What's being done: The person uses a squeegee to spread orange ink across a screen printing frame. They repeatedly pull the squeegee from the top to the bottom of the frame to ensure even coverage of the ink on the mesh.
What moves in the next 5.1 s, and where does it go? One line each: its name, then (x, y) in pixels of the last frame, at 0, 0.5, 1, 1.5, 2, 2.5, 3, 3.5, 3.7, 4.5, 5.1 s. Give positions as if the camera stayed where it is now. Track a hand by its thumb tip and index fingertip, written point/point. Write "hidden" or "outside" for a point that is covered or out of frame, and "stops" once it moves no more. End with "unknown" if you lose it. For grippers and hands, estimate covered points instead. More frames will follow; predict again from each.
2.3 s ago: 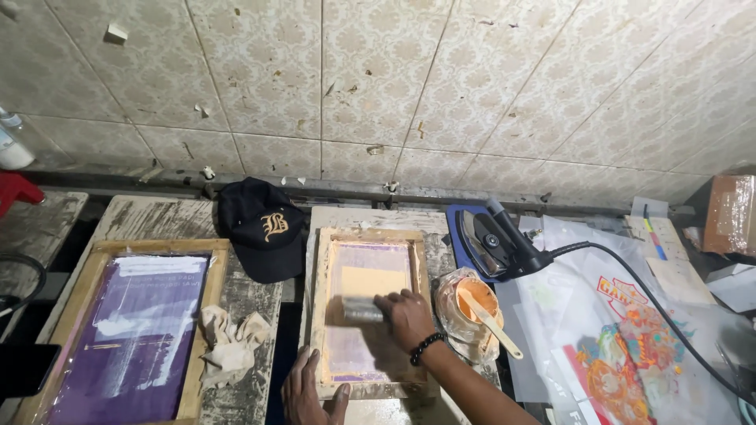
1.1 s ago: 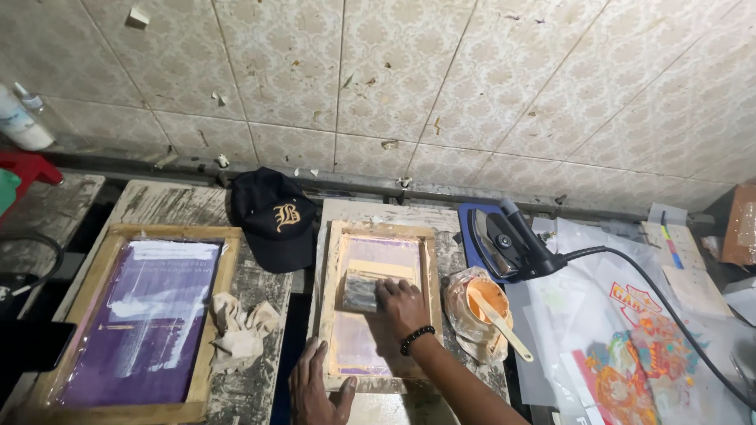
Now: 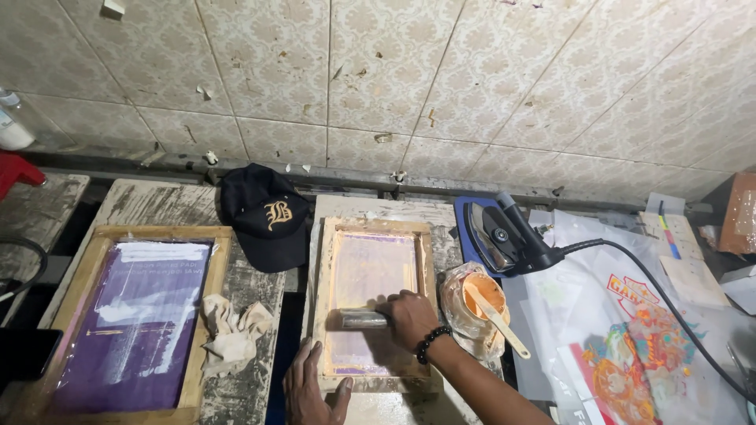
squeegee: (369, 319) (369, 307) (367, 263) (372, 284) (375, 286) (368, 251) (367, 249) (364, 307) (372, 293) (365, 256) (362, 336)
right hand: (382, 312)/(379, 311) (382, 306)/(378, 295) (387, 266)/(376, 263) (387, 288)/(380, 280) (397, 291)/(383, 279) (385, 252)/(390, 255) (371, 254)/(383, 254) (370, 305)/(372, 298) (376, 294)/(377, 285) (377, 258)/(376, 259) (371, 346)/(368, 328)

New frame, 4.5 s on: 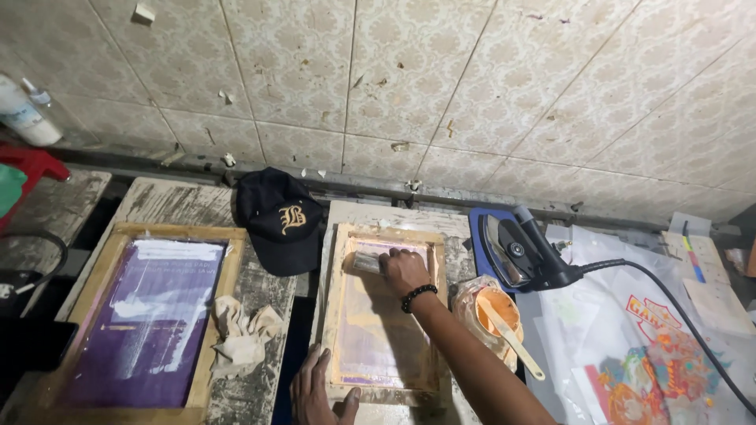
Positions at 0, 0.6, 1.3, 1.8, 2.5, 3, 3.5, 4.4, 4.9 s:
squeegee: (376, 263) (370, 345) (427, 337) (429, 346) (430, 347) (431, 344) (443, 326) (448, 324) (427, 340)
wooden screen printing frame with orange ink: (385, 311) (385, 311) (385, 311) (385, 311) (385, 314) (386, 312) (389, 303) (396, 297) (386, 309)
left hand: (355, 388)/(328, 351) (350, 393)/(329, 354) (348, 389)/(327, 352) (344, 366)/(317, 331) (333, 356)/(319, 327) (335, 355)/(320, 323) (343, 334)/(325, 305) (347, 330)/(333, 297) (337, 355)/(325, 324)
right hand: (388, 266)/(386, 267) (378, 355)/(376, 337) (417, 329)/(456, 305) (425, 345)/(462, 320) (438, 362)/(454, 363) (444, 360)/(459, 361) (456, 341)/(454, 355) (463, 341)/(459, 357) (437, 362)/(456, 357)

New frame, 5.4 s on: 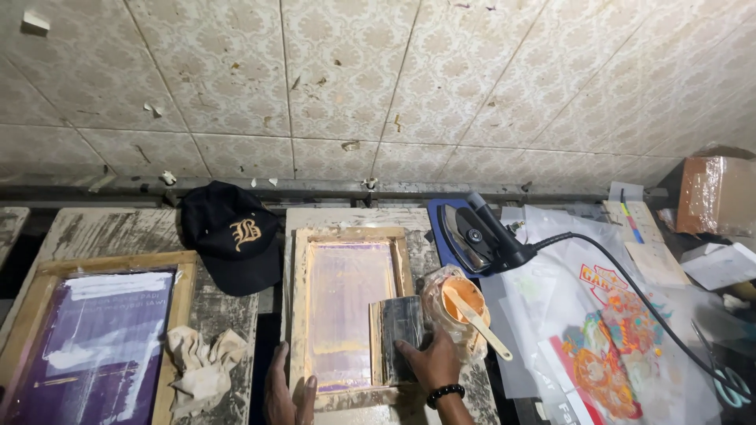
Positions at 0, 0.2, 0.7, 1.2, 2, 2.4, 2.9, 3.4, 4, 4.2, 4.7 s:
squeegee: (397, 339) (395, 337) (351, 270) (351, 297) (355, 301) (356, 302) (349, 315) (338, 268) (349, 275) (345, 296) (350, 263)
right hand: (396, 341)/(425, 326) (390, 333)/(419, 320) (374, 276)/(360, 270) (364, 299)/(353, 285) (365, 303)/(361, 293) (374, 305)/(365, 304) (364, 313)/(354, 309) (354, 268)/(342, 264) (364, 282)/(351, 274) (352, 309)/(348, 289) (359, 264)/(352, 259)

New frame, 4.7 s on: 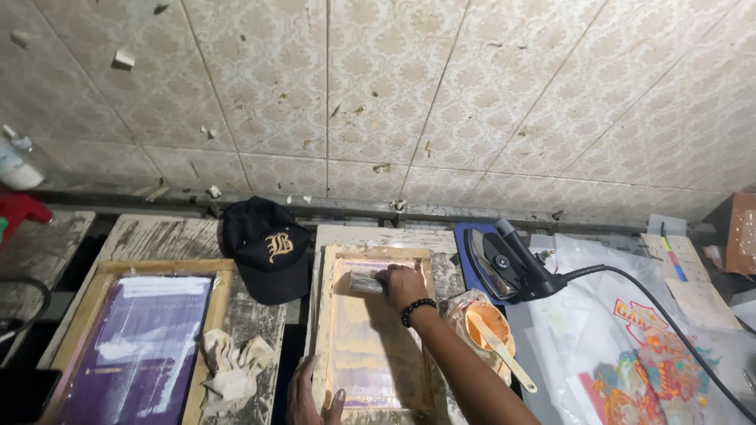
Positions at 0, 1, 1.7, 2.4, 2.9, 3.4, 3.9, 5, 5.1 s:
squeegee: (373, 283) (367, 276) (374, 320) (367, 277) (373, 359) (374, 344) (373, 294) (370, 279) (364, 276)
right hand: (382, 285)/(376, 279) (374, 275)/(378, 282) (389, 322)/(377, 315) (382, 279)/(372, 274) (382, 355)/(378, 351) (386, 341)/(376, 332) (382, 288)/(379, 288) (388, 281)/(378, 279) (375, 278)/(371, 276)

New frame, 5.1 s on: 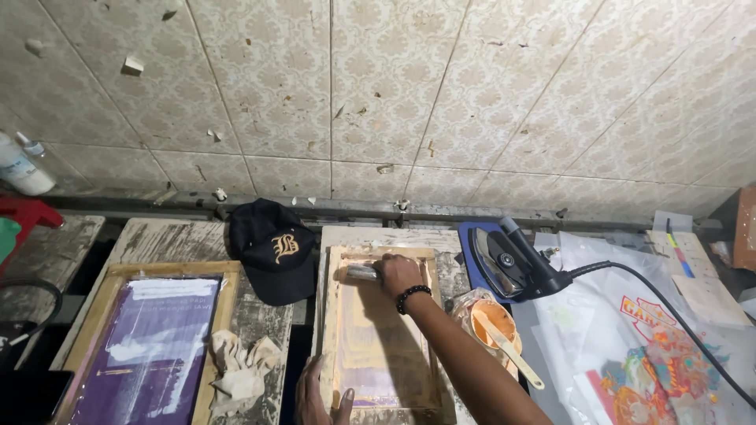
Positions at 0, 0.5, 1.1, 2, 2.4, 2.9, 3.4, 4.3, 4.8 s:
squeegee: (370, 273) (367, 344) (377, 326) (383, 353) (380, 296) (379, 275) (372, 350) (382, 274) (384, 317)
right hand: (380, 274)/(376, 272) (374, 345)/(372, 338) (385, 332)/(382, 315) (390, 346)/(390, 343) (391, 305)/(385, 289) (396, 273)/(388, 275) (380, 343)/(377, 340) (400, 274)/(391, 275) (394, 312)/(397, 318)

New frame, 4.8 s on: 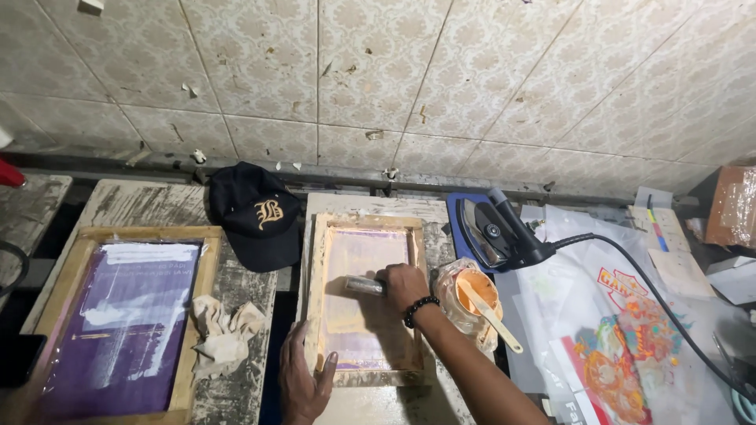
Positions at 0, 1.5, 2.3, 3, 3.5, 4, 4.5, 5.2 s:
squeegee: (370, 286) (365, 252) (360, 268) (350, 267) (367, 322) (365, 291) (365, 266) (380, 294)
right hand: (379, 281)/(382, 286) (376, 248)/(376, 257) (372, 272)/(365, 266) (363, 265)/(360, 267) (381, 311)/(372, 311) (371, 293)/(369, 282) (374, 252)/(374, 264) (394, 311)/(389, 300)

